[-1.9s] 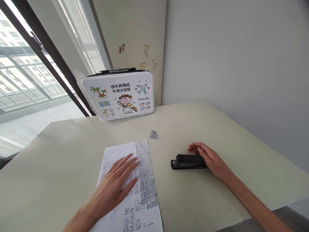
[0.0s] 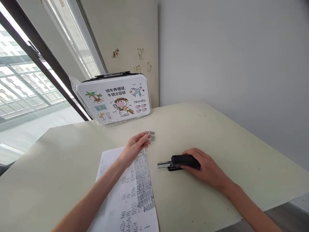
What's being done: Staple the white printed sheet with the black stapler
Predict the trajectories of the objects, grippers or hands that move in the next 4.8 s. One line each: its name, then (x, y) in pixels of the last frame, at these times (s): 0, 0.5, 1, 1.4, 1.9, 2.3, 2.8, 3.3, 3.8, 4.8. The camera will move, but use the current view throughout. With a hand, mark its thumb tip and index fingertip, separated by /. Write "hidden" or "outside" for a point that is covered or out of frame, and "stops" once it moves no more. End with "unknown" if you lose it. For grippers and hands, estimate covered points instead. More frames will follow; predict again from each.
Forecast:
black stapler: (184, 162) (184, 163) (184, 162) (184, 162) (185, 163) (184, 162) (185, 163) (185, 163) (185, 164) (183, 172)
white printed sheet: (127, 188) (127, 188) (127, 188) (127, 188) (127, 188) (127, 188) (127, 188) (127, 188) (127, 188) (121, 195)
strip of staples: (149, 137) (143, 139) (143, 143) (153, 153) (162, 164) (162, 164) (163, 165) (163, 166) (171, 168) hidden
left hand: (148, 136)/(151, 134) (141, 139)/(146, 142) (141, 141)/(145, 145) (155, 154)/(156, 154) (163, 164)/(165, 165) (164, 165)/(165, 166) (165, 165)/(166, 165) (165, 167)/(164, 165) (174, 173)/(170, 170) outside/(139, 217)
right hand: (184, 165)/(183, 158) (184, 165)/(183, 160) (184, 165)/(183, 159) (184, 164)/(183, 158) (184, 164)/(184, 158) (184, 164)/(184, 158) (184, 165)/(184, 158) (184, 165)/(184, 159) (193, 152)/(184, 155) (183, 175)/(182, 169)

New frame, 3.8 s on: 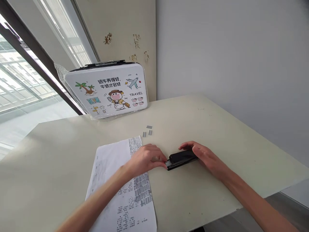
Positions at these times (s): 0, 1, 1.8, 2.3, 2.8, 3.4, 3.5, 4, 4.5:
black stapler: (182, 159) (180, 166) (173, 177) (168, 181) (163, 184) (160, 189) stops
white printed sheet: (121, 182) (114, 193) (116, 191) (118, 187) (121, 186) (123, 185) (122, 186) (125, 184) (126, 184)
left hand: (171, 167)/(167, 164) outside/(135, 213) (120, 230)/(147, 217) (125, 226)/(152, 212) (128, 224)/(154, 210) (134, 225)/(158, 209) (134, 225)/(156, 209) (143, 220)/(164, 202) (147, 223)/(165, 202)
right hand: (191, 146)/(181, 149) (181, 170)/(179, 163) (172, 183)/(170, 173) (157, 160)/(158, 162) (147, 164)/(150, 167) (141, 168)/(144, 161) stops

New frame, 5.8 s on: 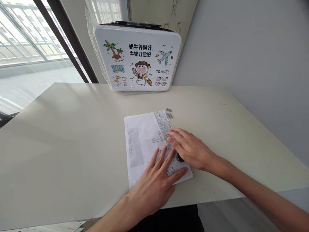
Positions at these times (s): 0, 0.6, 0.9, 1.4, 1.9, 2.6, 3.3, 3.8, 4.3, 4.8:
black stapler: (181, 158) (181, 158) (181, 159) (181, 162) (206, 153) (197, 150) (238, 148) (241, 137) (200, 118) (171, 121)
white printed sheet: (153, 147) (153, 147) (153, 147) (153, 147) (153, 147) (153, 148) (174, 161) (221, 147) (222, 135) (222, 135)
left hand: (169, 182)/(187, 169) (169, 183)/(187, 169) (169, 184)/(188, 169) (170, 186)/(188, 170) (171, 188)/(186, 172) (172, 188)/(185, 168) (152, 183)/(161, 157) (214, 160)/(206, 137) (174, 138)/(179, 137) (149, 116)/(145, 126)
right hand: (170, 139)/(166, 135) (170, 139)/(167, 135) (170, 140)/(167, 136) (170, 142)/(167, 136) (166, 146)/(162, 134) (200, 153)/(195, 148) (239, 149)/(237, 145) (242, 139)/(244, 134) (199, 120)/(199, 116) (171, 122)/(168, 118)

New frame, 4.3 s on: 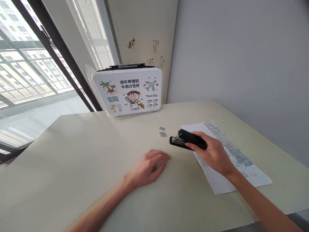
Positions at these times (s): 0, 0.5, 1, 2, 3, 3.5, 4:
black stapler: (188, 140) (163, 145) (162, 146) (159, 152) (164, 143) (163, 144) (148, 131)
left hand: (165, 165)/(172, 162) (141, 143)/(138, 153) (133, 138)/(133, 148) (135, 141)/(146, 142) (145, 148)/(146, 138) (150, 151)/(150, 145) (137, 143)/(142, 146)
right hand: (188, 143)/(188, 139) (162, 146)/(160, 142) (175, 134)/(170, 138) (167, 153)/(158, 155) (173, 146)/(165, 144) (169, 146)/(164, 144) (148, 134)/(150, 129)

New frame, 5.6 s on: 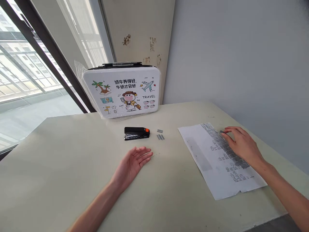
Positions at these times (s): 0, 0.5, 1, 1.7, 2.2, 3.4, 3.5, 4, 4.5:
black stapler: (137, 133) (137, 133) (137, 133) (137, 133) (150, 132) (194, 153) stops
white printed sheet: (217, 157) (217, 157) (208, 186) (149, 200) (142, 182) stops
strip of staples: (222, 131) (230, 136) stops
left hand: (138, 148)/(144, 149) (139, 148)/(143, 150) (148, 156)/(153, 161) (156, 183)/(158, 164) (148, 173)/(154, 160) (143, 159)/(151, 153) (153, 159)/(158, 155) (186, 156)/(182, 154) (161, 135)/(161, 134)
right hand: (223, 133)/(222, 134) (220, 149)/(215, 137) (208, 189)/(206, 164) (149, 140)/(145, 129) (151, 135)/(152, 129) (207, 141)/(198, 140) (207, 141)/(199, 141) (198, 152)/(195, 146) (195, 155)/(196, 149)

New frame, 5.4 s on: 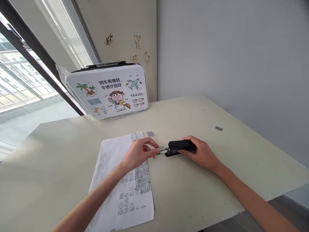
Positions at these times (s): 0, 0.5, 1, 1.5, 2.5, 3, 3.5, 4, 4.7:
black stapler: (181, 148) (181, 147) (182, 147) (181, 148) (178, 161) (172, 183) (169, 186) (159, 199) (156, 204)
white printed sheet: (123, 179) (123, 179) (123, 179) (123, 179) (120, 185) (108, 207) (123, 193) (126, 192) (129, 192)
strip of staples: (161, 148) (160, 151) (162, 151) (168, 153) hidden hidden hidden hidden hidden
left hand: (160, 150)/(157, 149) (160, 153)/(160, 153) (160, 154)/(160, 150) (168, 154)/(164, 153) (127, 226)/(133, 196) outside outside/(156, 211) (133, 231)/(162, 211) outside/(164, 210)
right hand: (180, 149)/(182, 144) (180, 149)/(182, 144) (180, 149)/(182, 144) (187, 139)/(180, 140) (178, 163)/(178, 158) (175, 186)/(173, 178) (160, 161)/(158, 162) (142, 177)/(143, 161) (139, 183)/(144, 165)

